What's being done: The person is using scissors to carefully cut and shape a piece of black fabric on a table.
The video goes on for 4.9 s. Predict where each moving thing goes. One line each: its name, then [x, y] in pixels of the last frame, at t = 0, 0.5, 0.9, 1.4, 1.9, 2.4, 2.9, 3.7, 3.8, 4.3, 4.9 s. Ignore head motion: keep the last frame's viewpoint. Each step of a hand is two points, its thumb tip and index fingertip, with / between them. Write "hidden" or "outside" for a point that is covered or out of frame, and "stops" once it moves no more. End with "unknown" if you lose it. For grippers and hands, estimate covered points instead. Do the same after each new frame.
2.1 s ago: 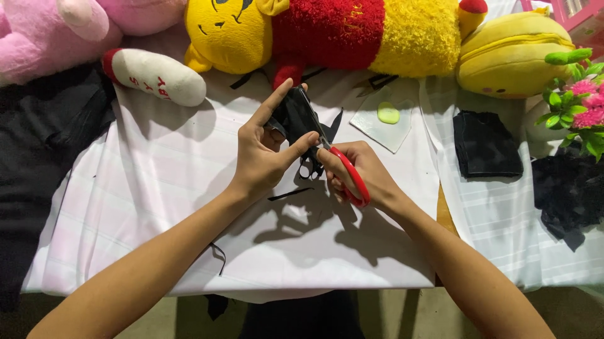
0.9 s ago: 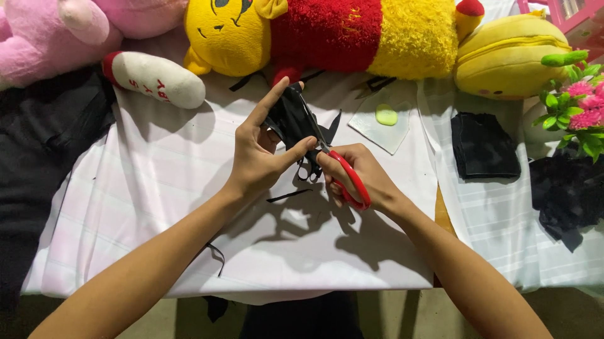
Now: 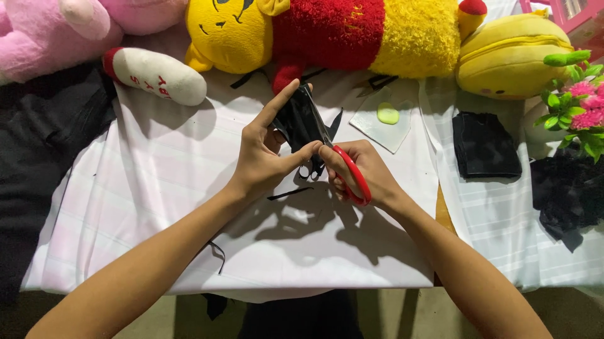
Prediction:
red-handled scissors: [332, 147] [332, 147] [342, 139] [353, 123] [372, 115] [364, 119] [366, 118] [356, 120] [356, 119] [357, 117] [338, 150]
black fabric piece: [298, 118] [299, 118] [276, 110] [302, 139] [306, 139] [309, 151] [311, 148] [309, 155] [309, 156] [302, 145] [281, 134]
left hand: [323, 146]/[296, 80] [323, 142]/[295, 77] [290, 112]/[283, 79] [314, 136]/[318, 107] [313, 133]/[299, 82] [328, 159]/[328, 127] [307, 146]/[306, 127] [319, 146]/[326, 130] [315, 145]/[327, 138] [314, 136]/[318, 125] [292, 113]/[289, 93]
right hand: [320, 148]/[333, 182] [318, 149]/[334, 183] [325, 139]/[329, 169] [329, 138]/[331, 145] [344, 127]/[341, 130] [339, 135]/[335, 136] [339, 134]/[336, 136] [331, 136]/[332, 138] [331, 134]/[332, 135] [331, 132]/[333, 136] [327, 157]/[339, 181]

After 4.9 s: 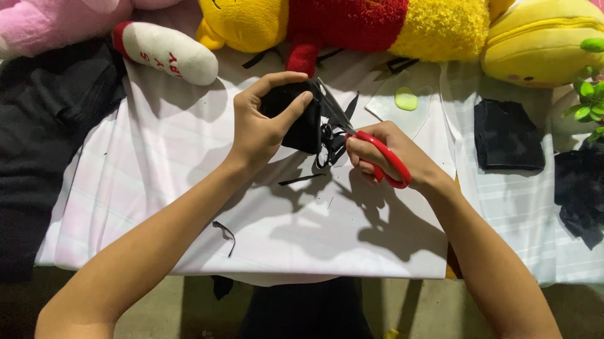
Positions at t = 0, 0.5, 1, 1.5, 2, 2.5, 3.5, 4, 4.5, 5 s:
black fabric piece: [295, 116] [291, 109] [290, 111] [293, 110] [294, 110] [293, 108] [298, 109] [299, 108] [299, 107] [295, 101]
left hand: [308, 94]/[306, 73] [303, 98]/[301, 64] [301, 101]/[304, 62] [313, 108]/[309, 64] [314, 110]/[310, 63] [315, 109]/[307, 61] [320, 113]/[309, 63] [319, 113]/[305, 57] [320, 115]/[305, 56] [309, 100]/[297, 51]
right hand: [343, 142]/[353, 168] [343, 147]/[364, 169] [345, 146]/[372, 169] [344, 150]/[374, 169] [340, 146]/[373, 169] [338, 144]/[371, 172] [334, 143]/[363, 174] [333, 145]/[358, 173] [332, 145]/[361, 174] [335, 141]/[364, 172]

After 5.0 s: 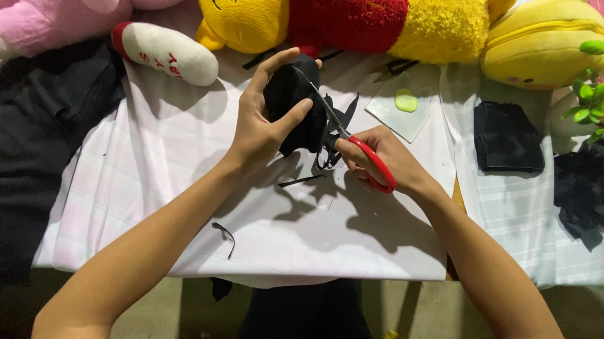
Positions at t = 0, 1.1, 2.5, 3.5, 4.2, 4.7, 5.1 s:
red-handled scissors: [346, 136] [348, 139] [351, 132] [357, 127] [367, 117] [357, 129] [358, 141]
black fabric piece: [295, 102] [301, 108] [305, 107] [294, 107] [300, 129] [296, 125] [288, 124]
left hand: [310, 101]/[298, 52] [320, 115]/[308, 57] [312, 109]/[306, 60] [298, 89]/[287, 74] [319, 112]/[326, 92] [306, 114]/[317, 107] [300, 100]/[305, 87]
right hand: [335, 142]/[364, 173] [338, 149]/[361, 175] [340, 135]/[360, 170] [354, 126]/[360, 171] [350, 129]/[340, 136] [346, 138]/[339, 158] [349, 153]/[353, 174]

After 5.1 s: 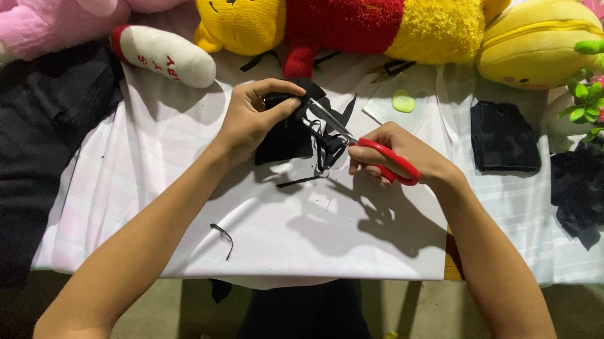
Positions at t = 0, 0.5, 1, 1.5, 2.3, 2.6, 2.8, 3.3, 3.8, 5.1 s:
red-handled scissors: [356, 141] [358, 145] [354, 142] [353, 144] [359, 118] [381, 104] [384, 100] [379, 103] [365, 113] [357, 144]
black fabric piece: [286, 125] [286, 129] [287, 126] [286, 127] [318, 127] [325, 122] [321, 126] [313, 128] [310, 136] [296, 117]
left hand: [298, 101]/[303, 89] [313, 124]/[314, 99] [315, 123]/[315, 97] [314, 122]/[315, 96] [325, 143]/[325, 76] [322, 144]/[323, 85] [310, 118]/[308, 78] [317, 123]/[307, 71] [311, 127]/[328, 119] [307, 120]/[311, 88]
right hand: [347, 154]/[352, 175] [349, 161]/[367, 179] [344, 157]/[372, 175] [342, 159]/[374, 179] [337, 139]/[340, 143] [350, 123]/[351, 131] [355, 119]/[353, 127] [352, 123]/[353, 130] [341, 133]/[344, 139] [347, 161]/[369, 180]

